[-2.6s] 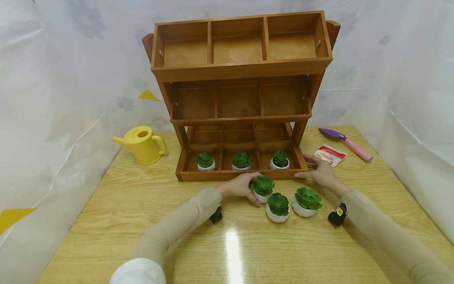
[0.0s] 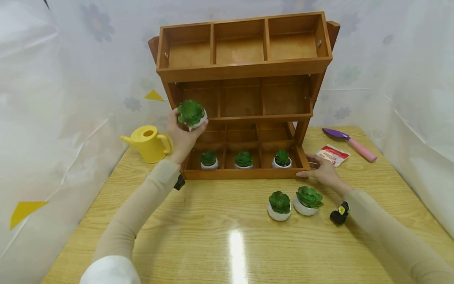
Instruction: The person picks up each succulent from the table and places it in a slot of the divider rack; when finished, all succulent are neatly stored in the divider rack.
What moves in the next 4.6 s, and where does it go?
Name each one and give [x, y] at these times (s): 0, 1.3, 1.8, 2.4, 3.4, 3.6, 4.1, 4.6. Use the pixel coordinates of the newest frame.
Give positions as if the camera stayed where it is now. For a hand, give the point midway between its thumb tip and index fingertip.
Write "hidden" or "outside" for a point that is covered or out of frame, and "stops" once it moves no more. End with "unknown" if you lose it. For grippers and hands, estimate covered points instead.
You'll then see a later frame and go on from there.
green succulent in white pot: [192, 115] [195, 100] [198, 103] [200, 103] [196, 107] stops
left hand: [198, 114] [200, 103] [202, 106] [204, 105] [200, 104] [199, 103] [223, 128] [252, 158]

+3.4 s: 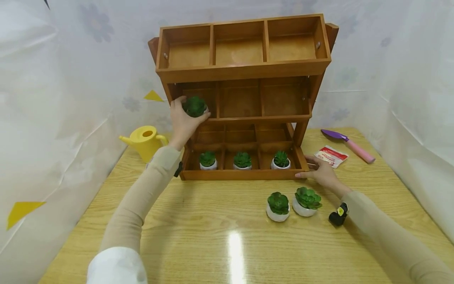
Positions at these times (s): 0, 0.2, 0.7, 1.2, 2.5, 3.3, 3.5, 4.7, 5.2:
left hand: [200, 104] [199, 104] [223, 129] [252, 158] [282, 200] [280, 207] [281, 212] [280, 212] [279, 201]

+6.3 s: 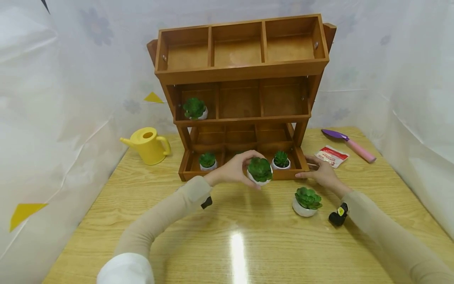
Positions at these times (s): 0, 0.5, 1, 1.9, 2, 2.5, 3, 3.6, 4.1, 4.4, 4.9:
green succulent in white pot: [260, 171] [249, 143] [243, 116] [242, 102] [243, 103] [243, 102] [242, 102] [241, 103] stops
left hand: [265, 174] [255, 144] [248, 116] [246, 100] [246, 101] [247, 101] [245, 103] stops

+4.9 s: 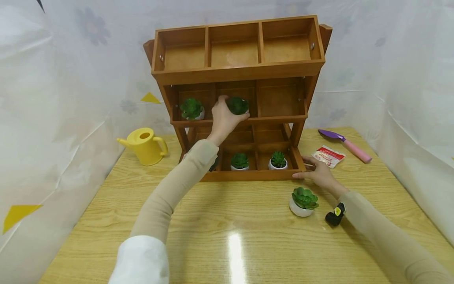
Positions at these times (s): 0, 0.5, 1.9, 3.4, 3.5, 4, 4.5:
left hand: [241, 105] [240, 105] [283, 173] [298, 203] [299, 202] stops

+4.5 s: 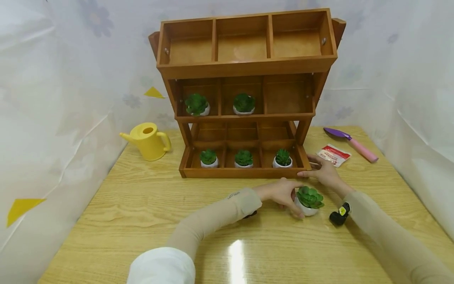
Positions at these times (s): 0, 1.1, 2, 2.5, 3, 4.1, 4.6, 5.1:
light green succulent in white pot: [309, 200] [306, 200] [296, 188] [290, 165] [286, 137] [290, 109] [292, 106] [293, 103]
left hand: [307, 200] [306, 199] [297, 192] [293, 167] [288, 139] [291, 111] [292, 107] [294, 104]

